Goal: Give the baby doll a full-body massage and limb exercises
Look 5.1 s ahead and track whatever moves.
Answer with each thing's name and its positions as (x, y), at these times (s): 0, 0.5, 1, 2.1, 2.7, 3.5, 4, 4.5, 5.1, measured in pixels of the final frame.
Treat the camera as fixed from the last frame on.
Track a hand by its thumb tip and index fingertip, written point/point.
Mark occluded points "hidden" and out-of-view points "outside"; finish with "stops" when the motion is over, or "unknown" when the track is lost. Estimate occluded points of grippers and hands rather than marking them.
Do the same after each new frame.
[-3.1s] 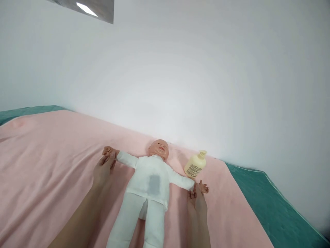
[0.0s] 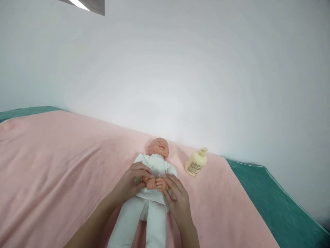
baby doll in white outfit: (149, 189) (148, 188) (149, 188) (149, 188) (148, 188) (151, 183) (151, 182) (149, 189) (147, 193)
left hand: (146, 180)/(151, 177) (110, 153)/(112, 155) (125, 154)/(122, 149) (145, 177)/(150, 175) (103, 156)/(109, 159) (139, 138)/(139, 146) (144, 142)/(143, 150) (131, 154)/(127, 148) (112, 201)/(109, 183)
right hand: (166, 187)/(164, 175) (198, 179)/(198, 178) unknown

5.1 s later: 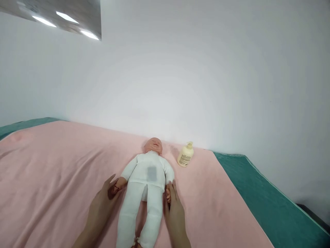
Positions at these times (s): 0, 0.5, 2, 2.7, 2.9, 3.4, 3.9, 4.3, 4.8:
left hand: (118, 188)/(114, 176) (127, 150)/(121, 145) (125, 164)/(120, 158) (124, 178)/(123, 169) (129, 159)/(127, 153) (139, 141)/(138, 147) (142, 142)/(142, 147) (138, 145)/(134, 142) (123, 178)/(115, 168)
right hand: (167, 194)/(169, 182) (176, 161)/(178, 154) unknown

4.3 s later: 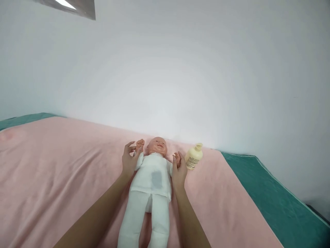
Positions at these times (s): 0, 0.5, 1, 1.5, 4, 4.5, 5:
left hand: (141, 147)/(135, 142) (123, 186)/(114, 173) (123, 195)/(121, 181) (137, 142)/(137, 145) unknown
right hand: (176, 157)/(178, 152) (174, 197)/(180, 184) (174, 204)/(180, 189) (184, 155)/(180, 151) (199, 183)/(197, 184) (201, 181)/(196, 183) (199, 181)/(200, 176)

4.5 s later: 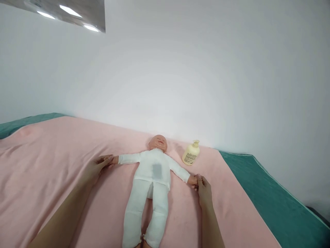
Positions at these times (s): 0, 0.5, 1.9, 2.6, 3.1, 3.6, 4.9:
right hand: (197, 173)/(194, 176) (196, 174)/(197, 170) (199, 172)/(197, 172) (198, 172)/(196, 176) stops

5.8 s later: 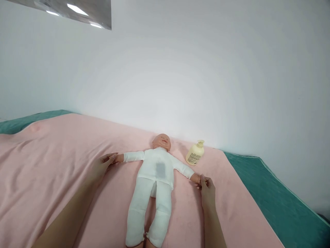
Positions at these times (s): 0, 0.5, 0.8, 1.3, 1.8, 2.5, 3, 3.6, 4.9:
right hand: (202, 172)/(200, 178) (201, 174)/(201, 173) (201, 173)/(201, 173) (203, 172)/(201, 174) (203, 173)/(200, 175) (202, 173)/(200, 175) (201, 172)/(200, 175) (200, 172)/(200, 173) (184, 174)/(185, 166)

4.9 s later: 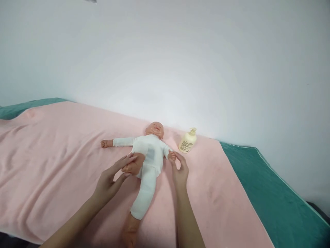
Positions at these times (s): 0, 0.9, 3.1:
left hand: (128, 171)/(132, 155) (105, 235)/(113, 217) (107, 236)/(116, 221)
right hand: (171, 158)/(173, 152) (189, 158)/(192, 157) (182, 157)/(193, 154)

